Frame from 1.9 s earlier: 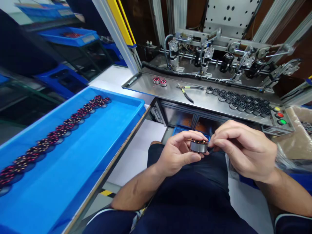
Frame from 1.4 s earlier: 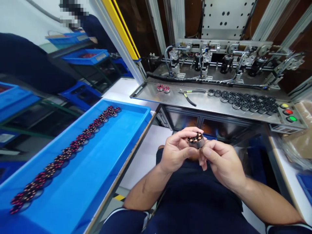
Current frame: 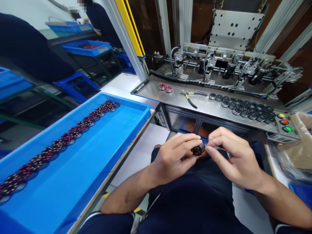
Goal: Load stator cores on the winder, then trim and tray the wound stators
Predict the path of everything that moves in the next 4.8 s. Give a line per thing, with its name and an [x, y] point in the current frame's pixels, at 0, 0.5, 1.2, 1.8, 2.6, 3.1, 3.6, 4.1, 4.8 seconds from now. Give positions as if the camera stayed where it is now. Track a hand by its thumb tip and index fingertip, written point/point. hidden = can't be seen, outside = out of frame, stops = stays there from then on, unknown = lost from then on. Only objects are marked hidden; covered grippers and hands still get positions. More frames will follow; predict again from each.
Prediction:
copper-wound stator: [198, 149] [198, 155] [195, 152] [178, 144] [167, 145] [184, 142] [181, 143] [178, 148] [182, 153]
green and black cutting pliers: [191, 98] [191, 98] [191, 98] [188, 96] [205, 101] [202, 166] [198, 165] stops
left hand: [197, 154]/[205, 145] [198, 161]/[206, 151] [201, 166]/[199, 146] [180, 154]/[175, 133] [172, 154]/[167, 139] [188, 151]/[185, 137] [185, 151]/[182, 137] [177, 148]/[179, 144] [180, 154]/[181, 150]
right hand: [207, 146]/[206, 155] [205, 167]/[207, 161] [209, 155]/[202, 158] [190, 104]/[193, 93] [207, 98]/[198, 100] [199, 179]/[194, 156] [199, 174]/[192, 157] [198, 174]/[190, 155] [199, 173]/[191, 154]

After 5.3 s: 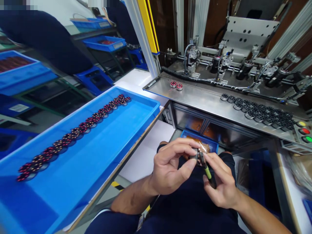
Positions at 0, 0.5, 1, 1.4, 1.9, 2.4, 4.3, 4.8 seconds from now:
copper-wound stator: [198, 157] [198, 156] [195, 150] [198, 152] [196, 152] [194, 151] [147, 134] [118, 106]
green and black cutting pliers: [206, 169] [208, 167] [222, 167] [220, 181] [217, 176] [217, 173] hidden [200, 96]
left hand: [196, 160]/[198, 157] [197, 162]/[200, 157] [194, 156]/[196, 148] [193, 157]/[200, 155] [191, 157]/[197, 149] [191, 157]/[194, 146] [150, 138]/[144, 121] [121, 102]/[117, 101]
right hand: [206, 178]/[202, 156] [208, 175]/[205, 155] [222, 180]/[215, 157] [230, 202]/[222, 170] [226, 200]/[216, 168] [218, 191]/[209, 162] unknown

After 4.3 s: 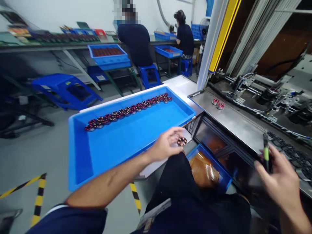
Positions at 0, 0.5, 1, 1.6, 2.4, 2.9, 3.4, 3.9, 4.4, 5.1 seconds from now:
copper-wound stator: [182, 141] [161, 103] hidden hidden hidden hidden hidden hidden hidden hidden
green and black cutting pliers: hidden [240, 124] [239, 124] [239, 125] [251, 133] stops
red-wound stator: [215, 102] [215, 102] [215, 102] [210, 94] [246, 180] [249, 193] [244, 186] [245, 196] [250, 200] [238, 188]
left hand: [183, 146]/[184, 128] [165, 101]/[162, 99] [184, 93]/[182, 88] [214, 91]/[213, 90] [244, 199]/[252, 163] [246, 208]/[261, 177] [244, 203]/[252, 165] [249, 216]/[251, 167] [248, 216]/[261, 180] [247, 212]/[247, 185]

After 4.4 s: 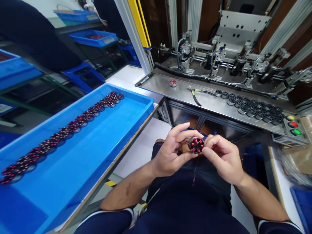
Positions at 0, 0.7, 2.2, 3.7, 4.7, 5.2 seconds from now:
red-wound stator: [196, 145] [192, 142] [189, 147] [191, 157] [195, 149] [197, 145]
left hand: [196, 157]/[191, 125] [198, 155]/[194, 136] [196, 157]/[193, 139] [196, 173]/[197, 150] [201, 172]/[192, 139] [189, 157]/[194, 143]
right hand: [202, 148]/[208, 154] [202, 149]/[204, 156] [198, 154]/[198, 153] [196, 171]/[195, 159] [206, 153]/[202, 155] [208, 149]/[205, 152]

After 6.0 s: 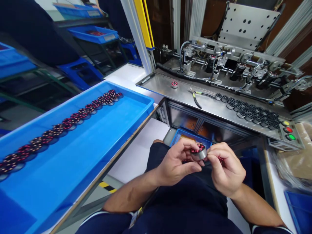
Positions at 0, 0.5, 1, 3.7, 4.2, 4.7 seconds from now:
red-wound stator: [199, 152] [198, 156] [197, 152] [178, 154] [183, 152] [188, 152]
left hand: [199, 171]/[197, 151] [205, 170]/[203, 147] [199, 162]/[203, 153] [157, 166]/[173, 142] [178, 183]/[187, 142] [181, 169]/[197, 153]
right hand: [210, 154]/[208, 159] [203, 147]/[203, 158] [205, 146]/[204, 157] unknown

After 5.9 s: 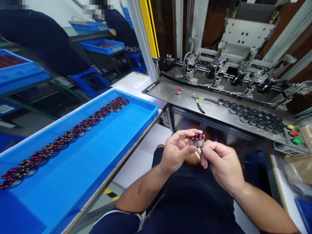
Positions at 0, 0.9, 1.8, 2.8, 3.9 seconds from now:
green and black cutting pliers: [200, 103] [200, 103] [200, 103] [200, 103] [219, 162]
red-wound stator: [197, 140] [204, 153] [206, 158] [181, 159] [178, 143]
left hand: [197, 149]/[193, 136] [212, 168]/[209, 145] [202, 161]/[215, 155] [186, 169]/[189, 153] [185, 153]/[180, 136]
right hand: [203, 147]/[203, 160] [206, 163]/[211, 149] [215, 164]/[217, 165] [202, 145]/[202, 149] [212, 178]/[210, 152]

